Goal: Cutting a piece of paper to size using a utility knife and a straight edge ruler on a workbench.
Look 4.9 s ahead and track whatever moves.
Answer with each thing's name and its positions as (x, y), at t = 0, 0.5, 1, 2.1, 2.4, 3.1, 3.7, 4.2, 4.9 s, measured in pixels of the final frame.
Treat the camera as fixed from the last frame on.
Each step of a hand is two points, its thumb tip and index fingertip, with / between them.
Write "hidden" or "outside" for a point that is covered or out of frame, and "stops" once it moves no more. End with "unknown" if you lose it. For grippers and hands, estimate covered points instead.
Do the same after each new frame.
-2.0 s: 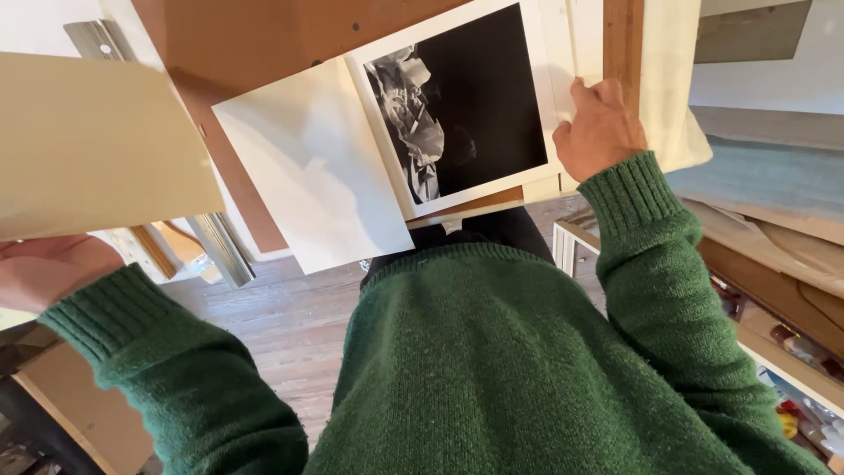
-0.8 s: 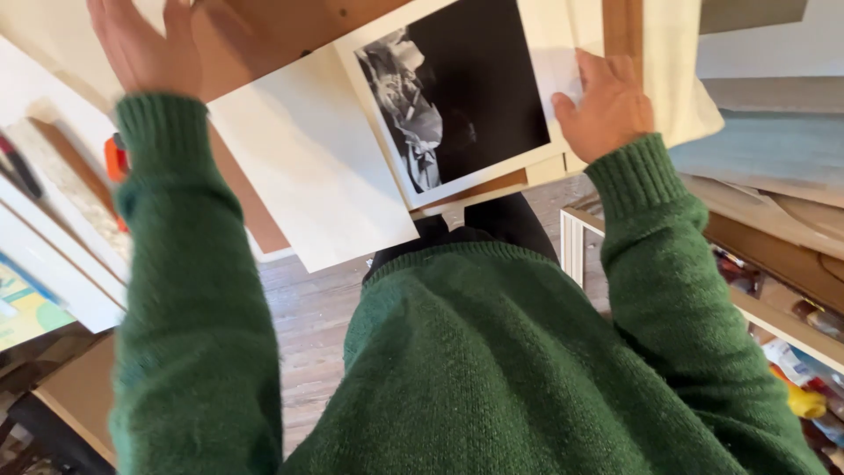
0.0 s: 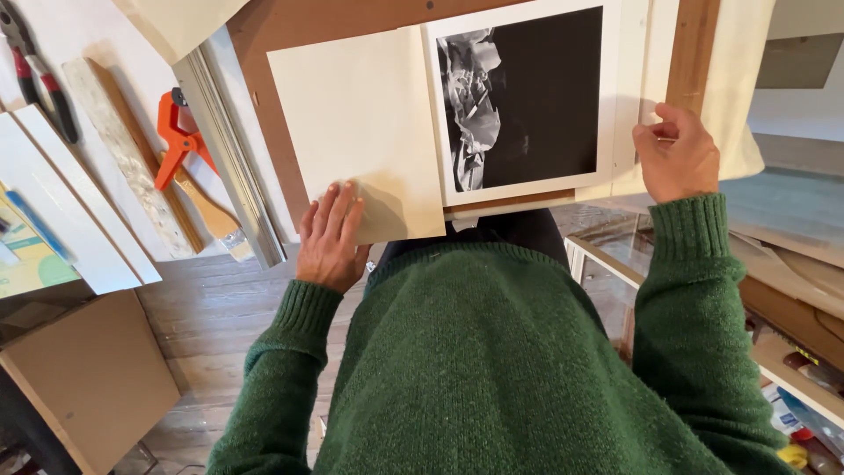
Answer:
flat cream paper sheet: (359, 136) (348, 114) (192, 28) (466, 121) (487, 107) (498, 93) stops
left hand: (369, 235)/(358, 199) (306, 215)/(323, 189) (71, 65)/(74, 47) (404, 56)/(399, 43) (425, 26)/(416, 24) outside stops
right hand: (640, 129)/(661, 113) (628, 137)/(651, 104) (614, 130)/(627, 99) (553, 208)/(550, 213) (576, 192)/(568, 202) (581, 185)/(573, 195) (583, 183)/(575, 195) (585, 181)/(577, 193) (588, 178)/(579, 193)

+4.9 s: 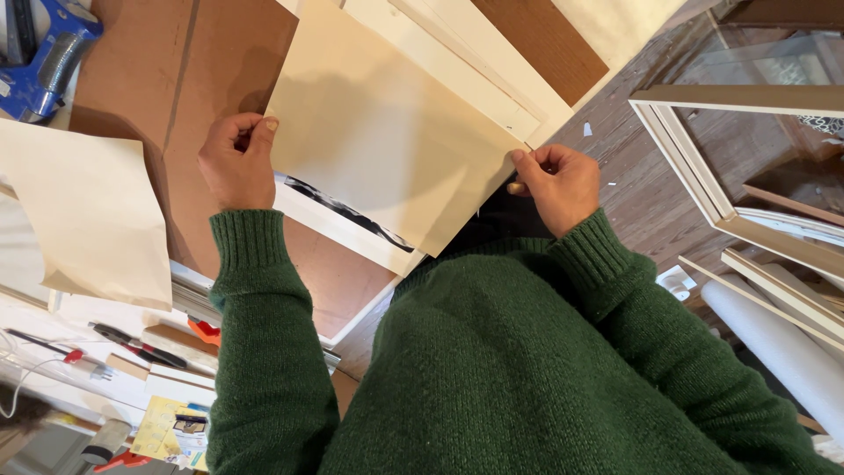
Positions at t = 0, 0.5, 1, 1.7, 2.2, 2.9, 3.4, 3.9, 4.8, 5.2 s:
flat cream paper sheet: (389, 129) (388, 131) (388, 130) (387, 130) (386, 132) (385, 138) (385, 138) (365, 144) (363, 152) (361, 154)
black-and-white photo print: (346, 216) (346, 216) (346, 216) (346, 216) (346, 216) (346, 216) (342, 220) (323, 223) (319, 226) (317, 226)
left hand: (272, 121)/(265, 123) (272, 122)/(264, 125) (272, 120)/(262, 123) (272, 121)/(262, 123) (236, 138)/(230, 135) (326, 270)/(324, 262) (319, 263)/(319, 257) (300, 261)/(301, 257) (296, 264)/(299, 259) (292, 263)/(297, 257)
right hand: (518, 153)/(522, 169) (516, 152)/(522, 171) (516, 152)/(523, 170) (515, 152)/(522, 170) (516, 153)/(522, 171) (518, 92)/(519, 84) (511, 86)/(508, 81) (491, 102)/(484, 103) (489, 120)/(488, 113) (487, 118)/(487, 113)

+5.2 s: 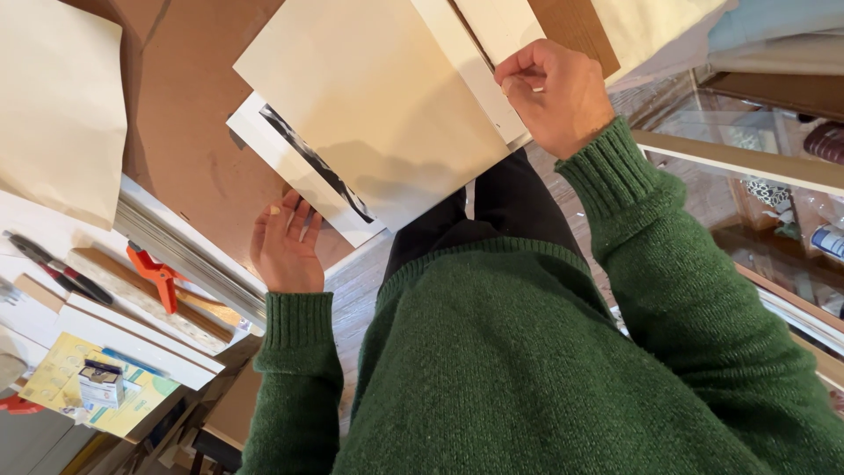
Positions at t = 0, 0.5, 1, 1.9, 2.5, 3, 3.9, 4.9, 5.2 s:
black-and-white photo print: (313, 166) (311, 166) (314, 172) (315, 171) (314, 171) (298, 157) stops
metal straight edge ruler: (161, 234) (161, 234) (161, 234) (161, 234) (161, 234) (161, 234) (174, 271) (474, 59) (623, 39)
left hand: (273, 209)/(278, 206) (273, 210)/(278, 207) (277, 216)/(282, 212) (277, 215)/(282, 209) (278, 214)/(281, 210) (281, 223)/(282, 217) (273, 369)/(281, 366) (448, 210)/(437, 188) (421, 142)/(397, 89)
right hand: (511, 79)/(509, 75) (509, 80)/(506, 76) (509, 86)/(508, 82) (510, 84)/(509, 80) (510, 84)/(510, 79) (517, 82)/(515, 78) (491, 160)/(484, 154) (486, 154)/(480, 137) (610, 144)/(599, 137)

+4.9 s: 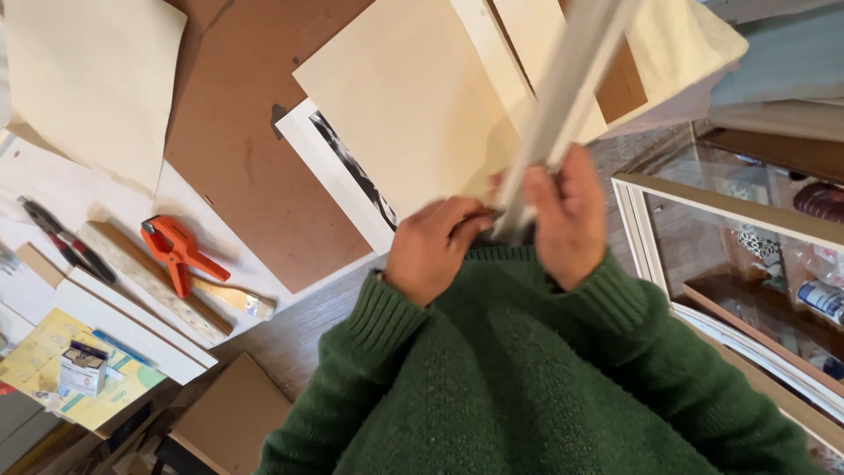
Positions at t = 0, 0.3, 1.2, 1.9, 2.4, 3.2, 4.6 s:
flat cream paper sheet: (419, 99) (429, 101) (435, 126) (436, 134) stops
metal straight edge ruler: (574, 79) (689, 83) (487, 55) (495, 40) (498, 37) (512, 46) (540, 41)
left hand: (486, 221)/(478, 200) (464, 155)/(451, 103) (454, 141)/(455, 57) (443, 142)/(467, 71) (443, 146)/(467, 70) (443, 140)/(469, 68) (449, 146)/(474, 61)
right hand: (536, 171)/(530, 155) (646, 178)/(635, 170) (540, 200)/(538, 190) (540, 199)/(537, 202) (546, 197)/(546, 204) (552, 162)/(571, 169) (548, 202)/(544, 203)

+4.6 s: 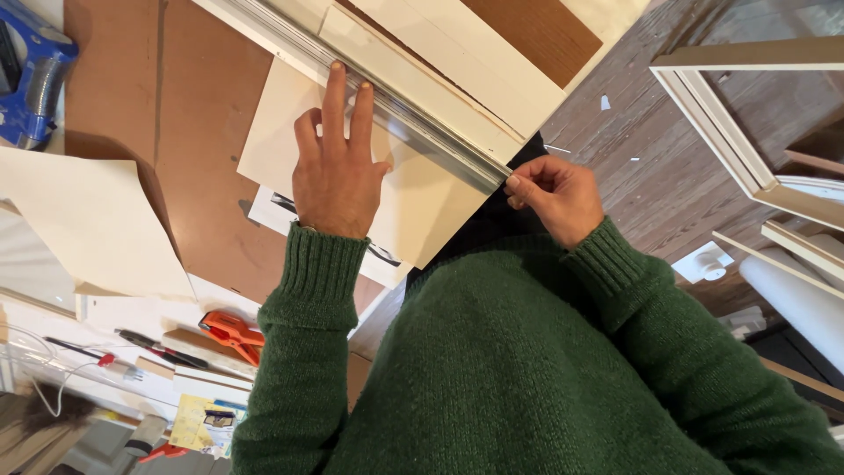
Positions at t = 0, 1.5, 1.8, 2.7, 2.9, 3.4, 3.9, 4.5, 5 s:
metal straight edge ruler: (363, 82) (352, 80) (365, 95) (564, 138) stops
yellow and black utility knife: hidden hidden hidden (507, 168) (507, 168) (413, 174) (484, 171) (668, 298) (693, 203)
left hand: (385, 168)/(361, 86) (382, 166)/(359, 86) (380, 164)/(361, 85) (402, 144)/(390, 81) (539, 240)/(542, 221) (428, 189)/(416, 176) (503, 176)/(493, 158) (664, 314)/(683, 288) (562, 224)/(543, 184)
right hand: (514, 181)/(514, 182) (502, 178)/(511, 167) (531, 178)/(537, 170) (622, 279)/(618, 277) (621, 314)/(626, 298) unknown

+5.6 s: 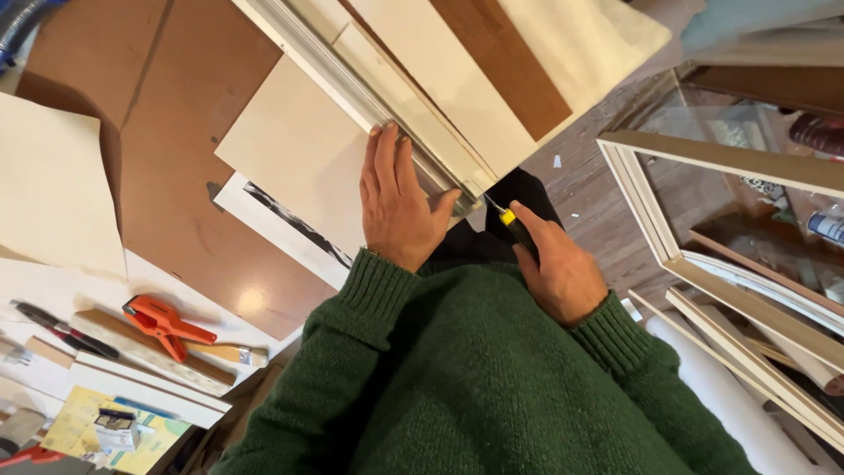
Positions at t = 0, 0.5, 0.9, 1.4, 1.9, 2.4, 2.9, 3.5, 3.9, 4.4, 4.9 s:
metal straight edge ruler: (353, 92) (348, 58) (350, 44) (339, 46) (334, 52) (323, 59) (320, 98) (294, 97) (326, 76) (357, 63) (345, 61)
yellow and black utility knife: (518, 231) (521, 231) (521, 232) (523, 234) (518, 234) (520, 235) (491, 183) (451, 121) (541, 243) (536, 237) (533, 236)
left hand: (453, 194)/(402, 141) (457, 187)/(409, 135) (456, 188)/(433, 146) (455, 189)/(430, 146) (457, 186)/(429, 141) (456, 187)/(403, 134) (459, 187)/(394, 128) (459, 187)/(419, 122) (457, 184)/(424, 126) (458, 181)/(419, 125) (457, 182)/(417, 125)
right hand: (517, 253)/(519, 206) (521, 250)/(518, 204) (520, 248)/(517, 202) (521, 250)/(519, 202) (517, 249)/(514, 205) (518, 250)/(513, 205) (489, 204)/(486, 147) (449, 147)/(439, 84) (537, 258)/(537, 212) (539, 257)/(533, 212) (543, 257)/(530, 210)

